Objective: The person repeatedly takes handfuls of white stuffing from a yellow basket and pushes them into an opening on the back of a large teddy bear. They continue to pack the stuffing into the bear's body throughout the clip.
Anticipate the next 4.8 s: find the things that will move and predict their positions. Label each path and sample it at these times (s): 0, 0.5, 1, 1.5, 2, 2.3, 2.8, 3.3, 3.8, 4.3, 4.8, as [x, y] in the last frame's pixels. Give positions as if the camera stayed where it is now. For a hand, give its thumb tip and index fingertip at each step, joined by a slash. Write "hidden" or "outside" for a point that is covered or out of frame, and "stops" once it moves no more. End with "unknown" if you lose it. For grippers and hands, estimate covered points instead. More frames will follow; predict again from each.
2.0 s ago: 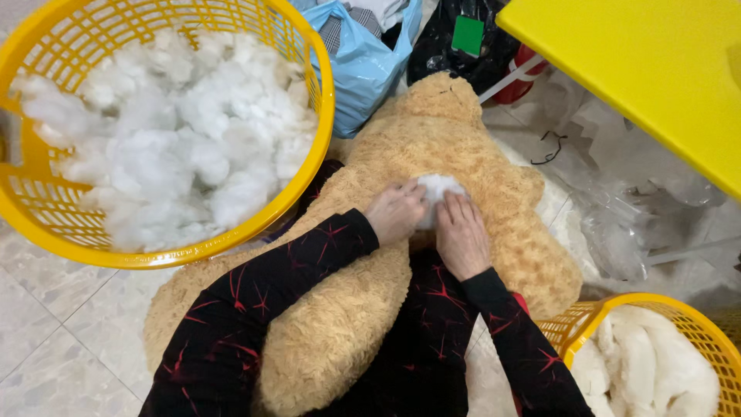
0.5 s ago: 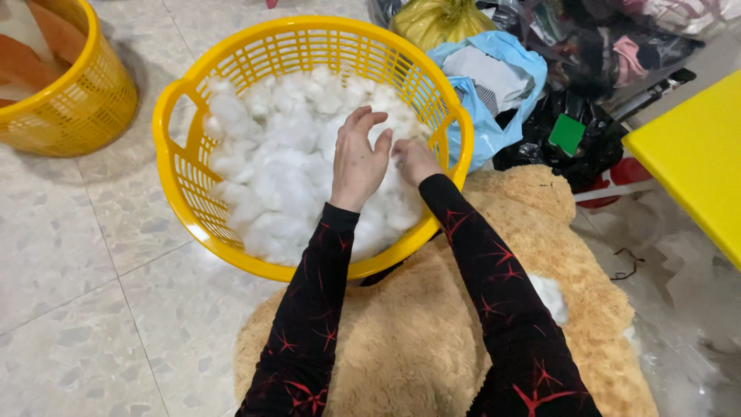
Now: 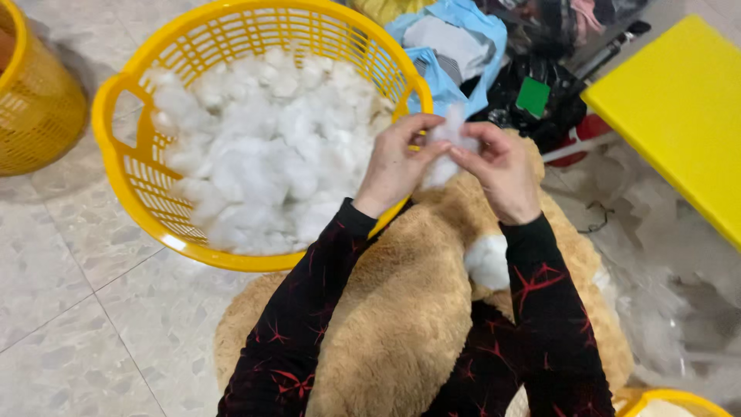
large tan teddy bear: [452, 255] [458, 263] [472, 264] [456, 257] [456, 261] [456, 261] [456, 261] [456, 261] [463, 253] [455, 247] [464, 254]
handful of white stuffing: [447, 145] [489, 250] hidden hidden hidden hidden hidden hidden hidden hidden hidden
handful of white stuffing: hidden hidden hidden hidden hidden [319, 182] [351, 126] [412, 128] [533, 247] [494, 246] hidden
left hand: [450, 148]/[443, 124] [457, 242]/[479, 211] [485, 254]/[508, 234] [466, 255]/[492, 232] [293, 126]/[293, 97] [287, 115]/[276, 91] [349, 138]/[343, 112] [422, 181]/[390, 92] [510, 243]/[523, 236] [467, 251]/[468, 232] [486, 261]/[486, 254]
right hand: [457, 154]/[459, 136] [463, 262]/[463, 248] [497, 281]/[502, 253] [491, 259]/[517, 240] [361, 188]/[360, 155] [309, 184]/[308, 167] [354, 117]/[351, 118] [425, 119]/[424, 107] [554, 254]/[554, 243] [487, 275]/[519, 249] [492, 280]/[497, 253]

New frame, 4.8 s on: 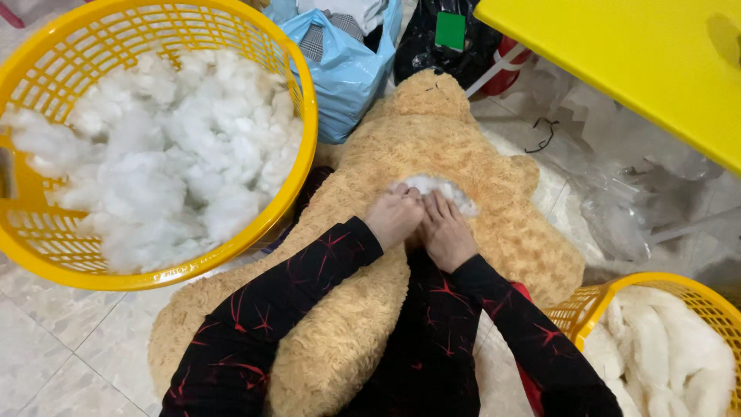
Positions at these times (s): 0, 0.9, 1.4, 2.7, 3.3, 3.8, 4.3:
large tan teddy bear: [394, 214] [355, 220] [355, 220] [384, 218] [361, 217] [337, 215] [337, 215]
handful of white stuffing: hidden [260, 174] [251, 115] hidden hidden hidden hidden
handful of white stuffing: hidden hidden hidden hidden hidden [223, 131] [180, 110]
left hand: [412, 215]/[412, 208] [185, 111]/[179, 85] [254, 132]/[249, 105] [412, 243]/[420, 211] [388, 218]/[397, 211] [239, 145]/[239, 139] [170, 123]/[176, 109]
right hand: [425, 231]/[424, 204] [262, 178]/[259, 172] [257, 115]/[254, 102] [423, 242]/[427, 211] [430, 234]/[433, 220] [330, 204]/[333, 180] [231, 163]/[231, 103]

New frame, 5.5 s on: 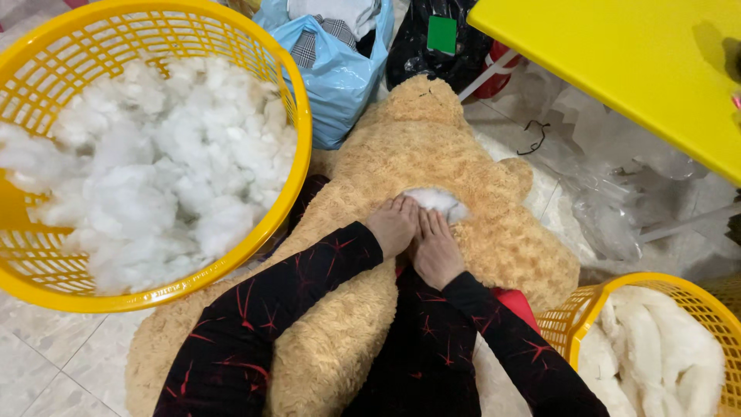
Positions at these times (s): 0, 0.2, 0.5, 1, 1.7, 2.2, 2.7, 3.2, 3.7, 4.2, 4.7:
large tan teddy bear: [388, 220] [388, 222] [391, 229] [371, 235] [371, 235] [371, 235] [371, 235] [379, 226] [388, 224] [379, 227] [387, 224]
handful of white stuffing: hidden hidden hidden [261, 122] [247, 145] [245, 127] [359, 144] [435, 207] hidden hidden hidden
left hand: [410, 226]/[413, 202] [407, 239]/[401, 201] [409, 239]/[408, 221] [262, 141]/[268, 141] [228, 156]/[222, 143] [259, 163]/[207, 91] [222, 190]/[207, 132] [409, 222]/[406, 219] [398, 254]/[395, 223] [395, 251]/[382, 223] [433, 229]/[433, 211]
right hand: [413, 247]/[418, 217] [414, 221]/[427, 212] [428, 223]/[434, 213] [367, 208]/[378, 188] [253, 169]/[248, 119] [263, 142]/[265, 120] [371, 144]/[369, 131] [419, 246]/[416, 229] [413, 226]/[419, 208] [423, 221]/[429, 212] [498, 205]/[516, 194]

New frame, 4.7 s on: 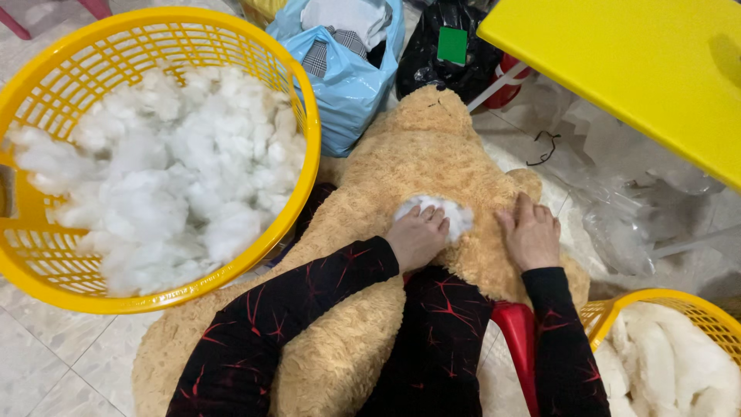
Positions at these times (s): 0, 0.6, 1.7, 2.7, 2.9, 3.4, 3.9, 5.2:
large tan teddy bear: [391, 229] [399, 226] [391, 230] [383, 238] [383, 238] [378, 243] [385, 239] [392, 236]
left hand: [437, 235]/[438, 217] [455, 243]/[461, 221] [415, 252]/[407, 223] [414, 255]/[409, 243] [416, 239]/[419, 208] [408, 256]/[400, 223] [406, 231]/[400, 221] [404, 236]/[401, 236]
right hand: [503, 212]/[521, 200] [541, 226]/[557, 228] [434, 249]/[425, 218] [442, 255]/[438, 226] [426, 233]/[422, 201] [410, 253]/[412, 218] [436, 226]/[439, 216] [438, 219]/[440, 218]

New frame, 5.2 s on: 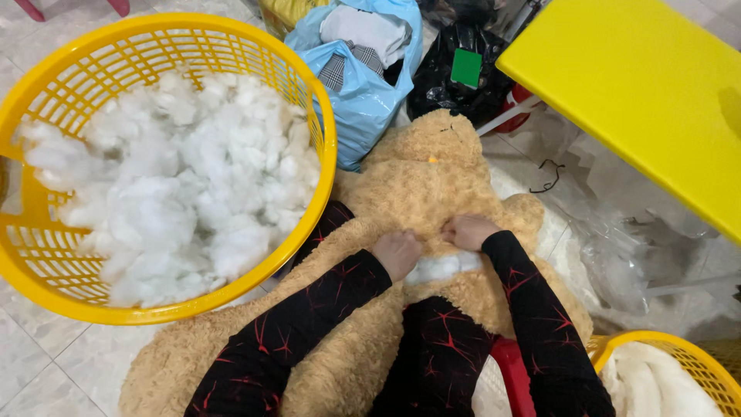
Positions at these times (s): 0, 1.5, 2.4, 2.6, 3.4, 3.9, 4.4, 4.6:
large tan teddy bear: [399, 253] [403, 248] [398, 254] [395, 256] [396, 255] [391, 254] [340, 256] [340, 256]
left hand: [411, 253]/[407, 253] [424, 226]/[413, 203] [391, 278]/[376, 270] [382, 272]/[373, 262] [387, 285]/[375, 269] [387, 235]/[390, 220] [166, 131]/[139, 107] [205, 146]/[186, 123]
right hand: [446, 238]/[447, 237] [514, 206]/[517, 212] [410, 287]/[405, 275] [407, 288]/[409, 279] [396, 262]/[389, 257] [431, 266]/[410, 253] [263, 190]/[265, 184] [268, 180]/[258, 171]

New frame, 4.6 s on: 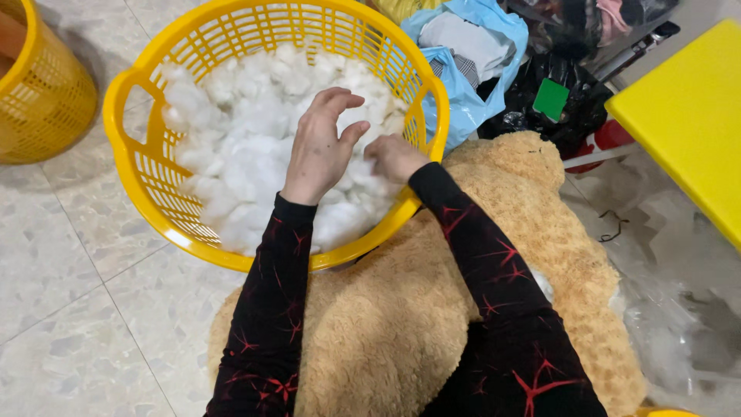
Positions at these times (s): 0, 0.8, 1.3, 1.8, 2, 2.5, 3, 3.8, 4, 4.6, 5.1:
large tan teddy bear: [469, 269] [476, 281] [466, 270] [472, 270] [462, 266] [469, 269] [473, 271] [483, 268] [504, 268] [489, 262] [481, 263]
handful of white stuffing: [373, 166] [550, 289] hidden hidden hidden hidden hidden hidden hidden hidden hidden
left hand: [366, 127]/[356, 101] [524, 284]/[528, 272] [480, 318]/[465, 311] [473, 304]/[465, 303] [466, 299]/[460, 297] [505, 303]/[501, 295] [528, 289]/[528, 282] [539, 294]/[529, 292] [541, 307]/[528, 308] [510, 230]/[508, 219] [510, 235]/[511, 221]
right hand: [374, 168]/[367, 158] [550, 301]/[563, 282] [495, 291]/[491, 277] [506, 301]/[502, 277] [503, 274]/[511, 272] [525, 281]/[524, 269] [619, 331]/[615, 337] [638, 355]/[635, 357] [648, 349]/[654, 326] [487, 271]/[493, 250] [515, 275]/[513, 258]

